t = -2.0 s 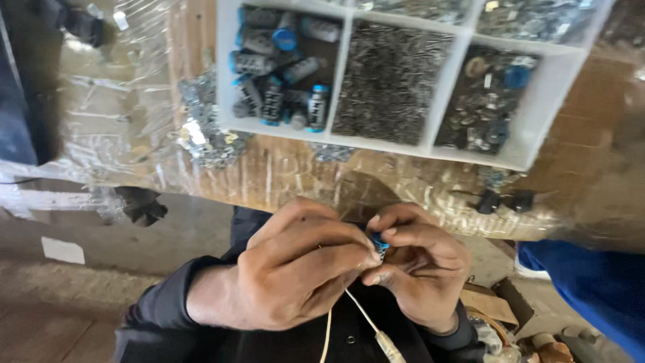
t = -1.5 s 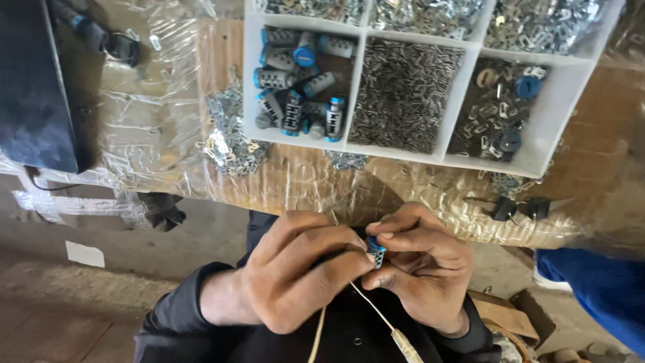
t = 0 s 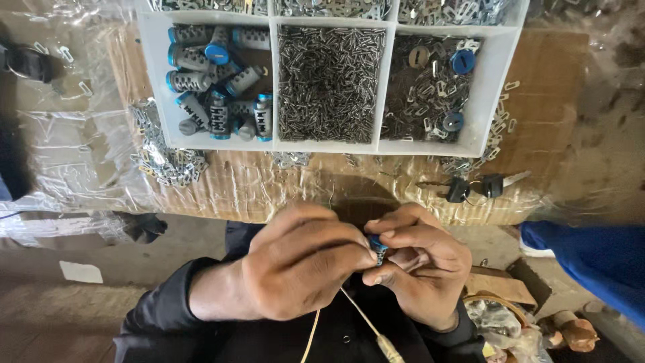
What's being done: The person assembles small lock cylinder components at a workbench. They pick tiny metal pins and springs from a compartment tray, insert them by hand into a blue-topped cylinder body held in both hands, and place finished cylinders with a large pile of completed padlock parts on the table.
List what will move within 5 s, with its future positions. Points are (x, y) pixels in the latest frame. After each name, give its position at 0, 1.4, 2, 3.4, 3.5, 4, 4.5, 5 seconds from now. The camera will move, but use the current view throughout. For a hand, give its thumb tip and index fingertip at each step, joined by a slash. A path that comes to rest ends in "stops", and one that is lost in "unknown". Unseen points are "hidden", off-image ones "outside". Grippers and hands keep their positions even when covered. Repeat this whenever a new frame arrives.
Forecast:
grey lock cylinder with blue cap: (377, 248) (336, 253) (338, 240) (443, 272) (440, 283) (415, 275) (400, 261) (365, 243)
left hand: (366, 263)/(363, 251) (279, 207)/(239, 152) (318, 254)/(313, 246) (371, 230)/(377, 182) (351, 231)/(357, 196) (387, 227)/(406, 177) (327, 247)/(342, 230) (343, 262)/(346, 255)
right hand: (372, 269)/(384, 235) (333, 273)/(343, 237) (340, 256)/(344, 224) (438, 295)/(459, 268) (430, 305)/(455, 274) (411, 300)/(433, 267) (395, 276)/(411, 248) (358, 263)/(373, 226)

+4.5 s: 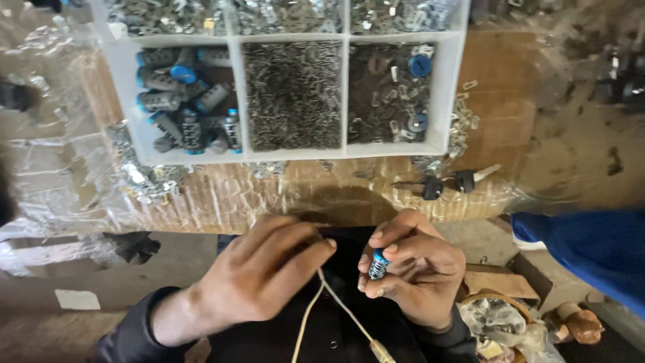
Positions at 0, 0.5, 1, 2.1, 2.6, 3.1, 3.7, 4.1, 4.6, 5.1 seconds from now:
grey lock cylinder with blue cap: (379, 264) (343, 249) (275, 273) (314, 246) (313, 255) (506, 282) (239, 227) (236, 242) (332, 232) (306, 251)
pair of black-headed keys on a ring: (448, 185) (448, 185) (448, 185) (448, 185) (448, 185) (444, 201) (225, 159) (143, 194) (264, 199) (260, 227)
left hand: (307, 255)/(319, 237) (320, 270)/(319, 262) (246, 291)/(237, 261) (219, 220)/(201, 214) (289, 281)/(292, 269) (419, 220)/(454, 193) (234, 186)/(207, 167) (125, 325)/(68, 294) (304, 279)/(239, 276) (242, 332)/(191, 299)
right hand: (376, 280)/(389, 250) (338, 270)/(350, 231) (282, 293)/(274, 259) (313, 265)/(317, 219) (316, 271)/(318, 241) (522, 296)/(515, 270) (251, 233)/(253, 215) (257, 252)/(252, 217) (343, 236)/(345, 218) (298, 260)/(293, 204)

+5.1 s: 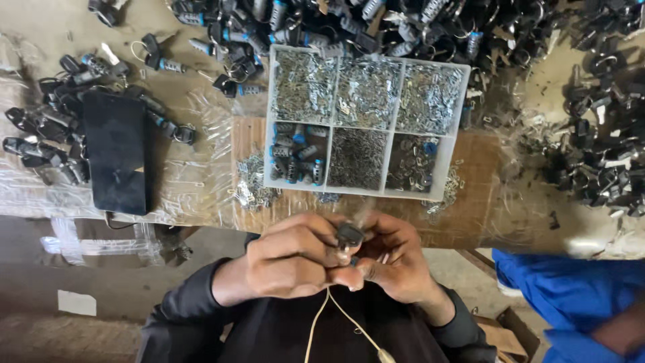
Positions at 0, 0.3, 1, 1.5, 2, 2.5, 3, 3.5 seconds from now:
grey lock cylinder with blue cap: (356, 260) (357, 257) (359, 251) (343, 258) hidden hidden hidden hidden
pair of black-headed keys on a ring: (348, 239) (343, 219) (335, 226) (348, 247) hidden hidden hidden hidden
grey lock cylinder with blue cap: (299, 135) (299, 135) (299, 135) (299, 135) (355, 146) (414, 157) (399, 154) (386, 162)
left hand: (345, 284)/(316, 269) (339, 262)/(305, 249) (341, 270)/(310, 261) (319, 310)/(319, 294) (303, 160)/(302, 141) (345, 168)/(355, 152) (367, 166)/(372, 154) (350, 164)/(359, 145)
right hand: (352, 265)/(349, 231) (341, 250)/(334, 230) (365, 252)/(359, 229) (347, 269)/(351, 223) (375, 226)/(384, 200) (417, 166)/(426, 135) (395, 175)/(413, 143) (384, 176)/(401, 148)

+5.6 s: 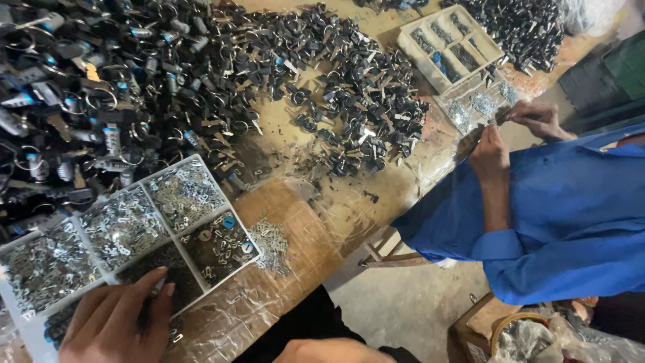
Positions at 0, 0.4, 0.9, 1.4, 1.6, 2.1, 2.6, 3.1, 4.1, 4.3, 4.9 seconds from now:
left hand: (161, 286)/(154, 270) (163, 286)/(156, 271) (165, 292)/(157, 267) (171, 290)/(164, 267) (171, 289)/(165, 267) (172, 289)/(168, 266) (162, 288)/(155, 267) (158, 298)/(137, 269) (171, 259)/(158, 246) (164, 257)/(148, 243) (169, 260)/(151, 251)
right hand: outside outside (237, 333)/(230, 311) (242, 337)/(231, 319) (236, 335)/(226, 319) (236, 321)/(224, 308) outside (189, 234)/(176, 223) (190, 242)/(179, 216) (194, 243)/(183, 218) (195, 254)/(189, 234)

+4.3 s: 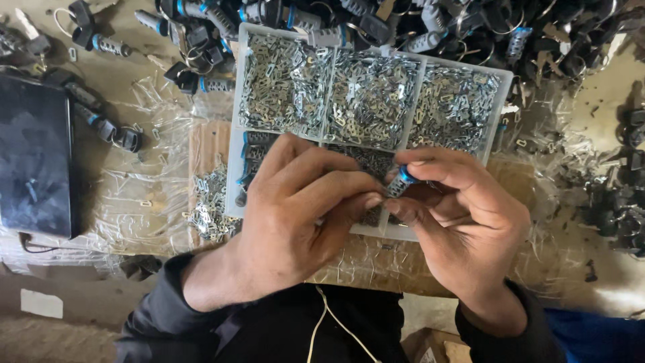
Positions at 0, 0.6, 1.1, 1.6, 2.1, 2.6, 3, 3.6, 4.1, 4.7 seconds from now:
grey lock cylinder with blue cap: (400, 183) (393, 195) (393, 194) (388, 196) (390, 193) (406, 176) (398, 186) (391, 189) (388, 192) (391, 196)
left hand: (367, 199)/(373, 179) (370, 210)/(370, 192) (368, 207)/(348, 201) (370, 203)/(351, 199) (368, 202)/(341, 196) (362, 187)/(361, 173) (379, 202)/(376, 185) (375, 201)/(371, 185) (377, 205)/(371, 188) (373, 206)/(359, 196)
right hand: (396, 199)/(416, 166) (387, 211)/(405, 191) (387, 204)/(403, 182) (384, 207)/(397, 187) (389, 204)/(401, 183) (401, 194)/(424, 154) (396, 199)/(410, 173) (392, 199)/(402, 178) (390, 201)/(399, 183) (393, 203)/(407, 189)

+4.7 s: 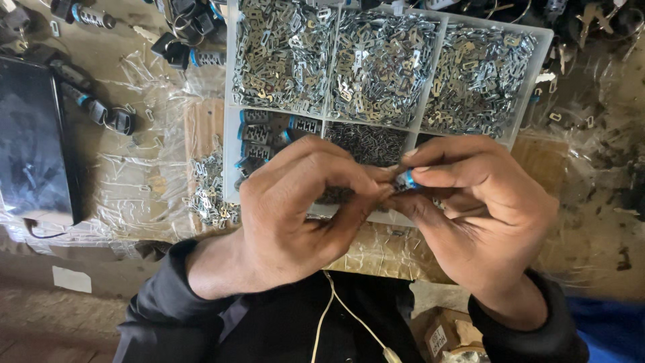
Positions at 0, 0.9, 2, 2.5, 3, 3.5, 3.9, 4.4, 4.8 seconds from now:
grey lock cylinder with blue cap: (404, 180) (421, 154) (409, 186) (405, 189) (403, 192) (400, 195) (407, 189) (394, 195) (455, 248)
left hand: (383, 193)/(368, 182) (378, 180)/(378, 162) (382, 188)/(353, 173) (384, 190)/(349, 178) (384, 189)/(349, 175) (381, 202)/(354, 180) (371, 201)/(351, 184) (365, 203)/(345, 184) (331, 213)/(330, 195)
right hand: (406, 188)/(423, 172) (417, 186)/(437, 141) (400, 195)/(425, 171) (396, 195)/(417, 172) (396, 199)/(418, 178) (393, 201)/(411, 186) (402, 193)/(427, 175) (389, 204)/(399, 185) (444, 272)/(469, 240)

